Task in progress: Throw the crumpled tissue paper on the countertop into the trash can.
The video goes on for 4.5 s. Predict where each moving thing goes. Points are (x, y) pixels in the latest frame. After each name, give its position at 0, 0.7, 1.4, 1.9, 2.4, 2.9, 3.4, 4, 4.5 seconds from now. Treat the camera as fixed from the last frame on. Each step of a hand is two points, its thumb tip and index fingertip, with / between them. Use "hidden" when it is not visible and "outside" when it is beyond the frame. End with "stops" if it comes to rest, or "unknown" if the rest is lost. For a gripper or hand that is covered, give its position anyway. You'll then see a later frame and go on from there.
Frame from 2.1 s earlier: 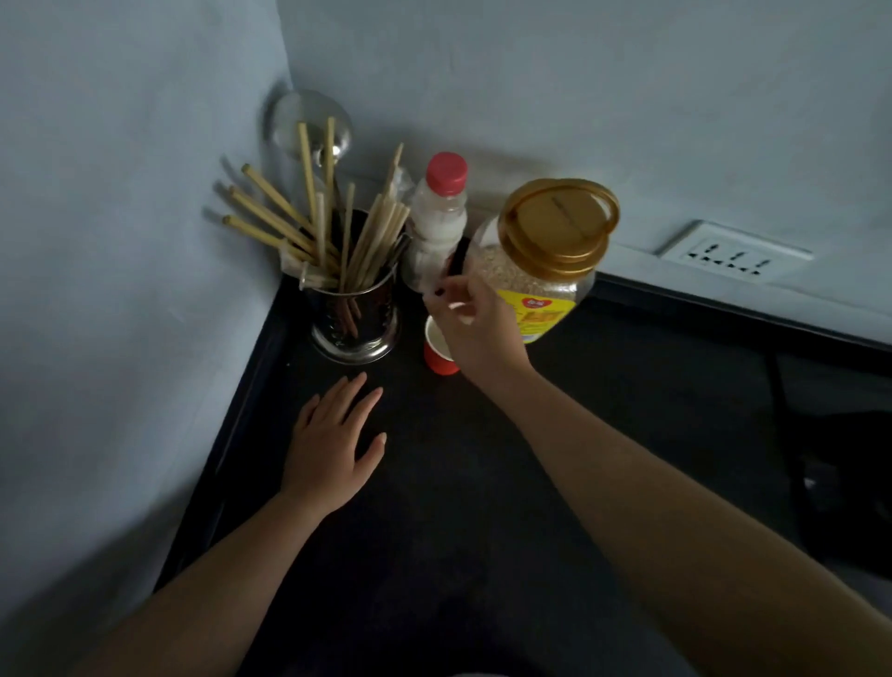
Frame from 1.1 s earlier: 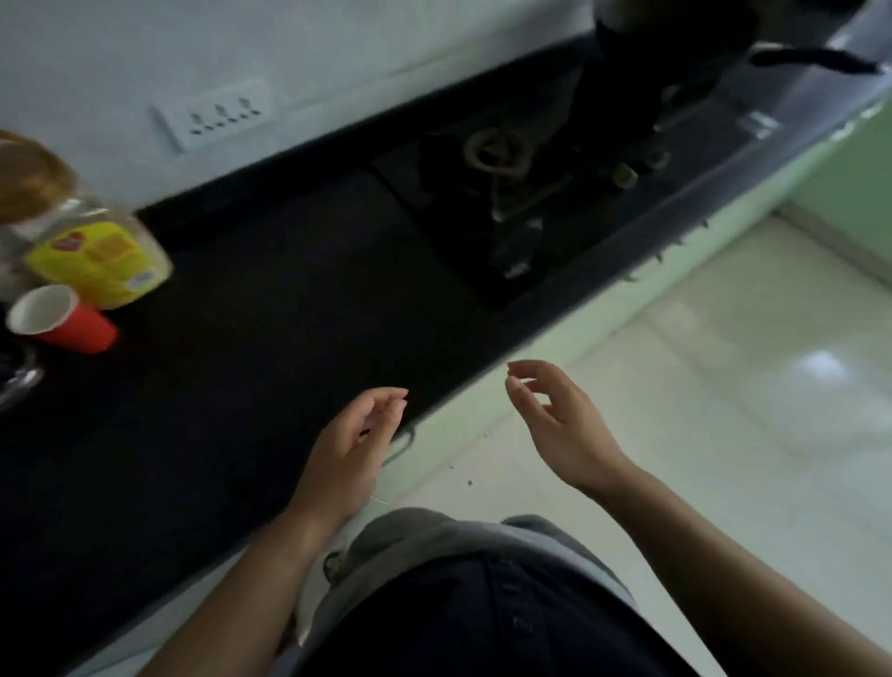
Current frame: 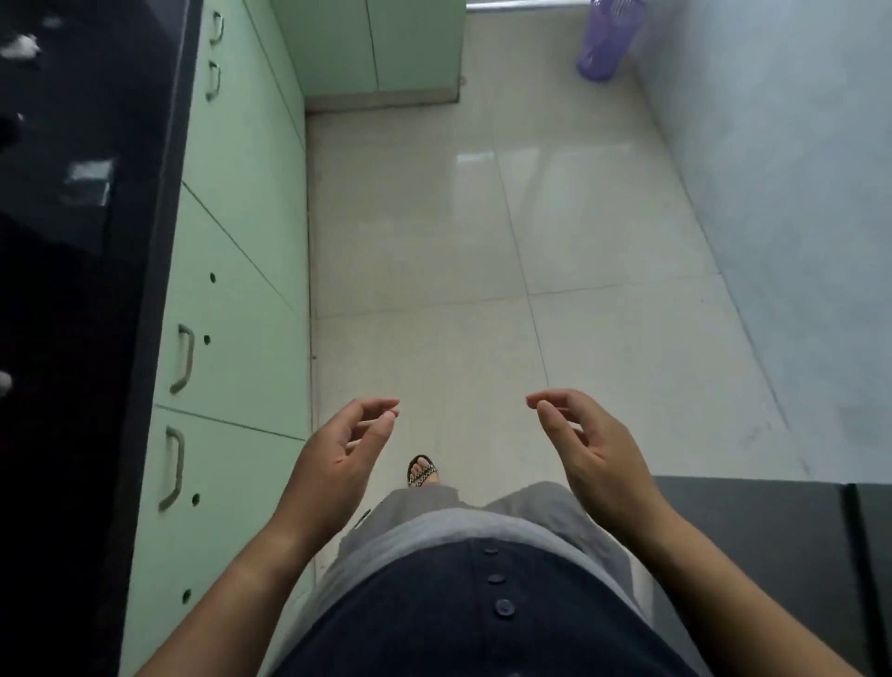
small crumpled white tissue: hidden outside outside outside outside outside outside (2, 49) outside
left hand: (387, 417)/(403, 405) (385, 41)/(391, 49) outside outside outside outside outside (19, 87)/(4, 109) (34, 98)/(12, 111)
right hand: (540, 406)/(525, 404) (479, 20)/(470, 46) outside outside outside outside outside outside (19, 65)/(8, 72)

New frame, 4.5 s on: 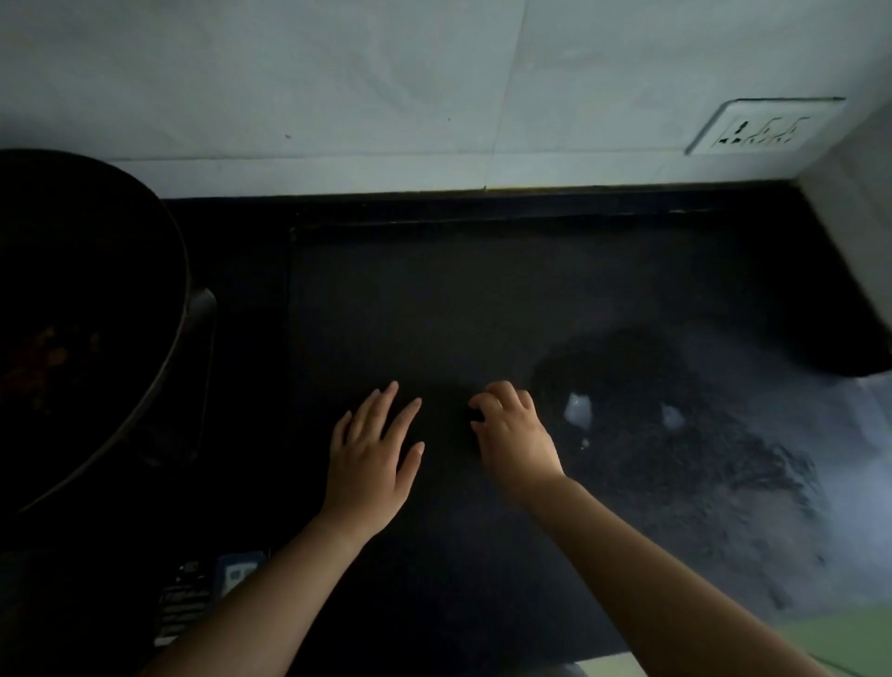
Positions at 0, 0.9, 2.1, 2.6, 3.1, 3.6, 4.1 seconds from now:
small crumpled white tissue: (643, 583) outside hidden hidden hidden outside outside
left hand: (419, 445)/(412, 404) outside unknown
right hand: (472, 416)/(469, 392) outside unknown

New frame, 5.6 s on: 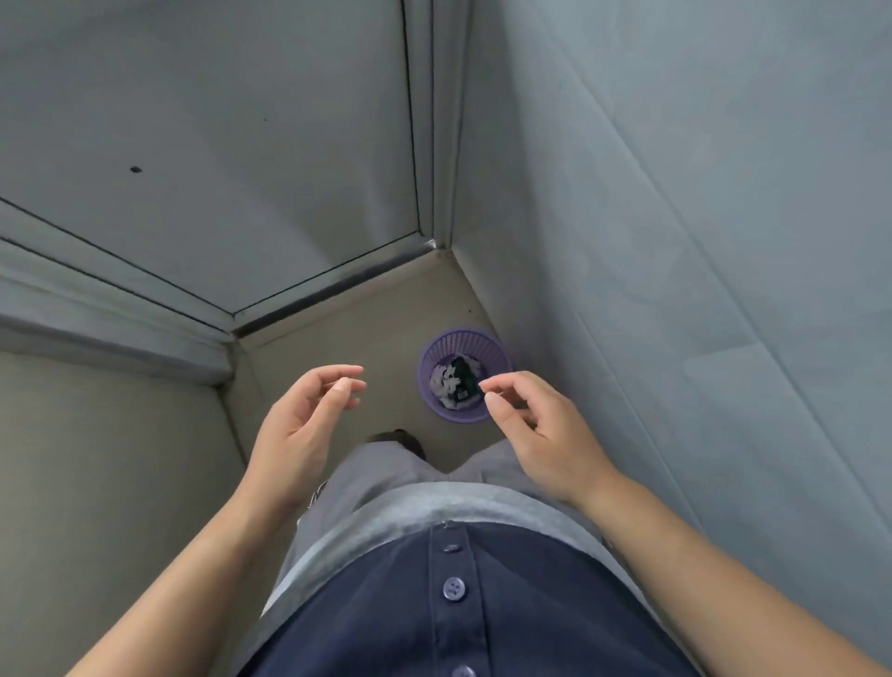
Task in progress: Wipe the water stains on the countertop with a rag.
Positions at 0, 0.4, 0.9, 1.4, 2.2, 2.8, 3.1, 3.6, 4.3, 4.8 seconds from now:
left hand: (345, 384)/(367, 373) (363, 626)/(374, 601) outside outside unknown
right hand: (488, 396)/(476, 390) (468, 508)/(451, 503) outside outside outside unknown

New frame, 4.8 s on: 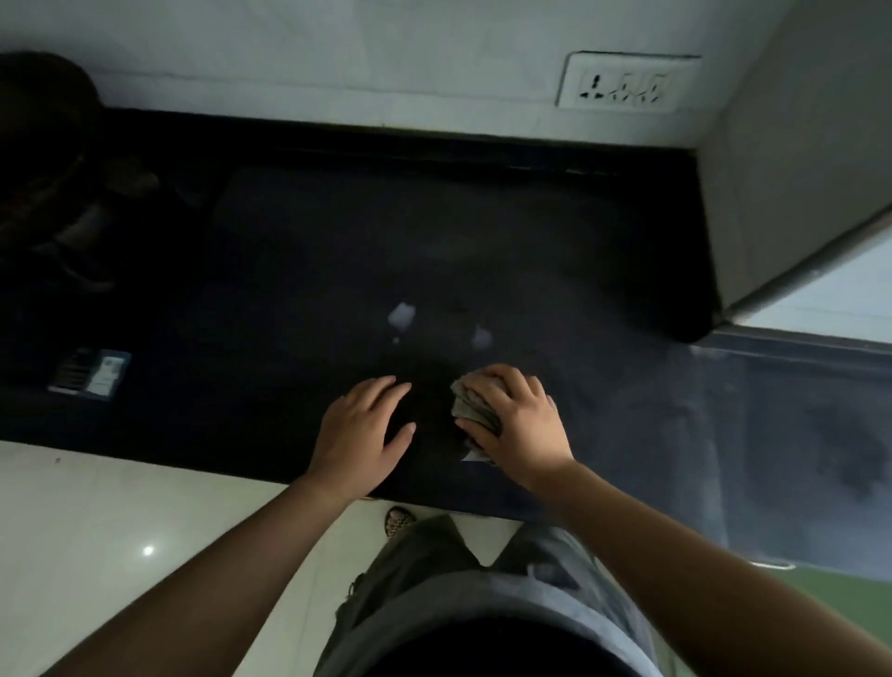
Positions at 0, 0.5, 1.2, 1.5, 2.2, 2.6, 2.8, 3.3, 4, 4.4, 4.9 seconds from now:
gray rag: (477, 408) (489, 372) (471, 332) (505, 349) (475, 318) (444, 367) (463, 324) (445, 327) (402, 325) (379, 267) (393, 257)
left hand: (412, 424)/(406, 385) (386, 426)/(384, 388) (390, 422)/(388, 385) (388, 422)/(385, 382) (367, 365)/(365, 336) (334, 305)/(349, 283) (331, 305)/(349, 282) (331, 306)/(350, 282) (331, 304)/(349, 282) (332, 306)/(348, 283) (304, 318)/(314, 291)
right hand: (461, 421)/(467, 384) (472, 377)/(484, 367) (458, 338)/(467, 328) (493, 358)/(496, 346) (463, 322)/(471, 316) (427, 373)/(441, 362) (445, 321)/(461, 317) (426, 324)/(442, 319) (383, 325)/(397, 319) (360, 269)/(374, 259) (377, 252)/(392, 246)

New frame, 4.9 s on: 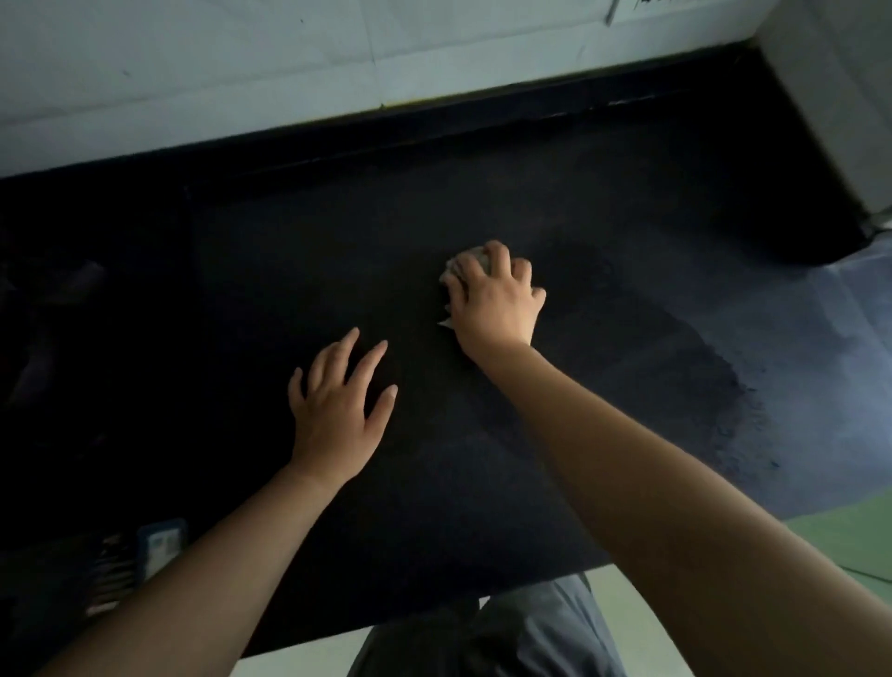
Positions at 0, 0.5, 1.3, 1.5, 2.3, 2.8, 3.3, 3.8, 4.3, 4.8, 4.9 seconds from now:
gray rag: (467, 274) (500, 343) (489, 226) (415, 302) (453, 418) (482, 431) (500, 432) (567, 401) (665, 474) outside outside
left hand: (393, 387)/(382, 347) (362, 437)/(360, 394) (362, 353)/(364, 317) (361, 356)/(362, 318) (367, 407)/(375, 373) (389, 494)/(388, 438) (389, 493)/(387, 437) (390, 495)/(387, 438) (477, 499)/(457, 437) outside outside
right hand: (451, 274)/(458, 260) (484, 348)/(489, 332) (475, 225)/(487, 217) (403, 317)/(407, 300) (442, 440)/(444, 414) (468, 452)/(470, 423) (486, 450)/(492, 423) (549, 402)/(561, 384) (656, 470)/(661, 446) outside outside

